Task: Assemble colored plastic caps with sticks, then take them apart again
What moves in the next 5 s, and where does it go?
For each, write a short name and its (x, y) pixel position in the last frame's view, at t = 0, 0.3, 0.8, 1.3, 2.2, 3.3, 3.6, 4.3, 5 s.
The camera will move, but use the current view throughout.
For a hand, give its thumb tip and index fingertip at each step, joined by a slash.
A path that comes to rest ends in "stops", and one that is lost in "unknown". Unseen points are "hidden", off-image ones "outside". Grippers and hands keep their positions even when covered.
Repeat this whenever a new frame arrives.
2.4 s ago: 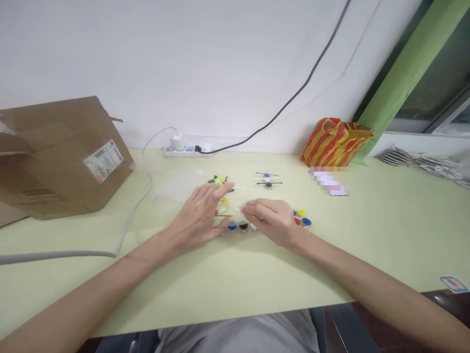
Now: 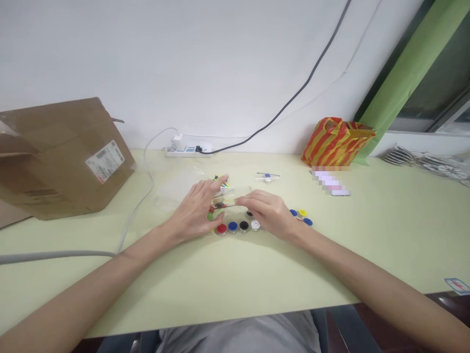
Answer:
small clear plastic bag of spinners: (228, 201) (227, 202) (227, 202) (226, 202) (225, 206) (202, 203) (186, 168) (172, 157) (127, 143)
left hand: (220, 212)/(230, 178) (217, 209)/(224, 174) (216, 208)/(223, 174) (215, 209)/(223, 174) (221, 210)/(226, 177) (218, 211)/(215, 176) (199, 185)/(185, 153) (196, 179)/(195, 170) (165, 162)/(151, 160)
right hand: (249, 202)/(236, 207) (278, 177)/(267, 171) (280, 184)/(276, 181) (276, 181)/(275, 184) (261, 191)/(260, 197) (200, 197)/(203, 203) (186, 150)/(188, 154) (235, 153)/(222, 148) (182, 220)/(177, 226)

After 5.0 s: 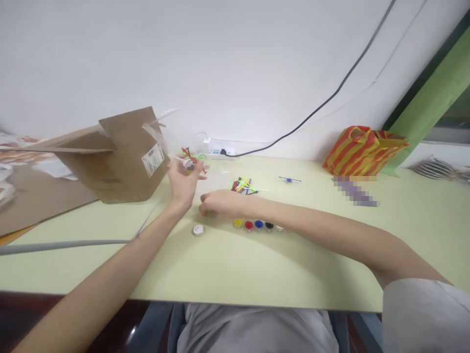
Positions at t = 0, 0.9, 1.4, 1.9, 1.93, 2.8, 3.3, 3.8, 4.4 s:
small clear plastic bag of spinners: (178, 142) (201, 153) (183, 142) (195, 145) (198, 147) (223, 178) (229, 176) (231, 174) (268, 143)
blue cap-and-stick spinner: (289, 180) (289, 180) (289, 180) (285, 168) (285, 167) (274, 127) (231, 169) (230, 179) (266, 144)
green plastic cap: (208, 213) (225, 218) (225, 221) stops
white plastic cap: (198, 229) (198, 229) (196, 228) (211, 223) stops
left hand: (206, 160)/(193, 157) (226, 173)/(216, 170) (211, 161)/(198, 157) (223, 169)/(210, 161) (225, 170)/(212, 162) (241, 187)/(233, 174) (246, 190)/(238, 178) (243, 187)/(239, 176) (235, 179)/(235, 177)
right hand: (213, 212)/(208, 217) (224, 221)/(228, 220) (196, 233)/(197, 230) (267, 180)/(264, 184) (276, 178)/(272, 181) (286, 128)/(281, 133) (232, 153)/(225, 156) (241, 146)/(240, 151) (285, 119)/(289, 127)

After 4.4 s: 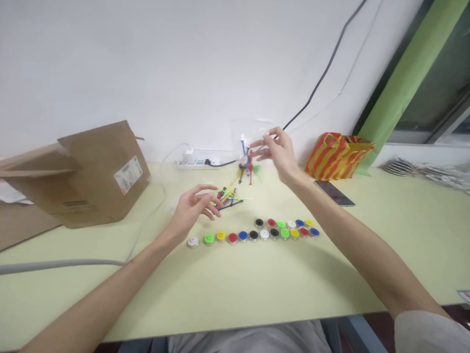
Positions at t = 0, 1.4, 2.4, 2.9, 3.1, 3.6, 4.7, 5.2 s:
small clear plastic bag of spinners: (249, 154) (308, 191) stops
black plastic cap: (258, 223) (258, 223) (258, 223) (257, 220) (249, 214) (214, 193) (226, 202) (250, 209)
green arrow stick: hidden hidden hidden hidden hidden (229, 194) (256, 194) (273, 213)
left hand: (216, 194)/(218, 191) (226, 216)/(233, 216) (233, 225)/(242, 224) (229, 214)/(235, 216) (228, 209)/(233, 208) (222, 197)/(219, 198) (233, 204)/(228, 215) (250, 214)/(247, 216)
right hand: (262, 132)/(266, 139) (270, 215)/(263, 217) (271, 220)/(261, 221) (258, 219)/(259, 221) (250, 212)/(248, 216) (227, 188)/(225, 188) (254, 189)/(257, 194) (262, 197)/(262, 196)

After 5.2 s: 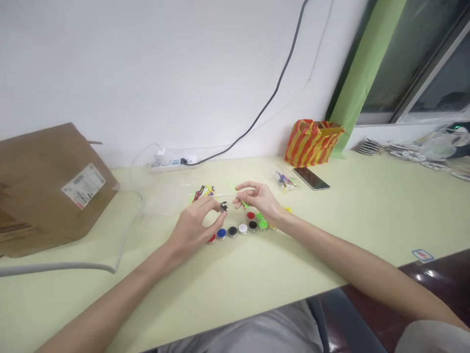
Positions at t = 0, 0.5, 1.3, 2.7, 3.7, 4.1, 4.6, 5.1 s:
black plastic cap: (223, 207) (224, 212) (208, 202) (218, 211) (222, 216) (221, 213) (228, 218) (231, 214)
black arrow stick: (213, 203) (213, 203) (213, 203) hidden (219, 209) (217, 208) (223, 214) (230, 210)
green arrow stick: (248, 208) (230, 205) (224, 195) hidden (217, 196) stops
left hand: (223, 212)/(220, 215) (223, 218)/(225, 217) (208, 208)/(207, 209) (217, 215)/(217, 215) (227, 224)/(219, 228) (224, 220)/(218, 228) (229, 226)/(226, 239) (226, 221)/(227, 228)
right hand: (234, 193)/(236, 192) (228, 207)/(231, 206) (234, 195)/(229, 195) (228, 206)/(230, 205) (228, 214)/(226, 214) (226, 218)/(221, 210) (226, 223)/(227, 219) (229, 216)/(231, 216)

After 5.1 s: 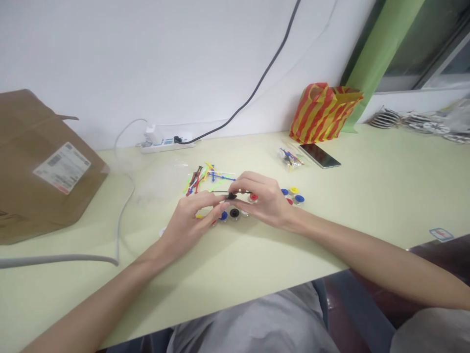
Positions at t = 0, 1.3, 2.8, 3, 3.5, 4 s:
black arrow stick: (231, 192) hidden hidden hidden hidden (263, 173)
red plastic cap: (253, 197) (253, 197) (247, 190) (227, 187) (189, 176) (168, 167)
left hand: (226, 205)/(228, 211) (209, 200)/(216, 198) (213, 201)/(223, 199) (221, 196)/(223, 181) (195, 178)/(194, 175) (175, 169)/(172, 172)
right hand: (230, 199)/(231, 199) (258, 177)/(249, 173) (248, 188)/(245, 194) (231, 186)/(227, 190) (210, 165)/(206, 166) (203, 186)/(200, 187)

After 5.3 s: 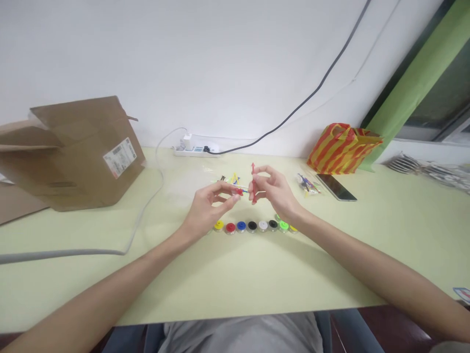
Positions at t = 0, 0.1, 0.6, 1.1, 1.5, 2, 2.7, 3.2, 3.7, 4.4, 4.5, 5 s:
red plastic cap: (239, 193) (243, 198) (248, 202) (250, 203) (250, 206) (251, 211) (251, 214) (249, 215) (250, 211) (278, 187) (275, 193) (272, 196)
red arrow stick: (253, 183) (259, 191) (254, 198) (252, 198) (253, 201) (254, 207) (255, 210) (253, 211) (255, 207) (276, 183) (274, 189) (272, 193)
left hand: (242, 197)/(240, 194) (246, 202)/(244, 199) (249, 209)/(251, 203) (250, 209)/(253, 205) (249, 213)/(254, 207) (247, 217)/(254, 213) (248, 220)/(256, 215) (248, 220)/(254, 216) (248, 216)/(254, 214) (236, 201)/(246, 194) (230, 198)/(242, 190) (229, 198)/(243, 189)
right hand: (252, 174)/(256, 176) (258, 181)/(257, 183) (257, 201)/(254, 201) (257, 200)/(256, 202) (257, 204)/(257, 206) (256, 206)/(259, 212) (257, 211)/(260, 214) (249, 215)/(259, 217) (254, 209)/(262, 212) (275, 184)/(276, 188) (276, 189)/(276, 193) (276, 195)/(274, 197)

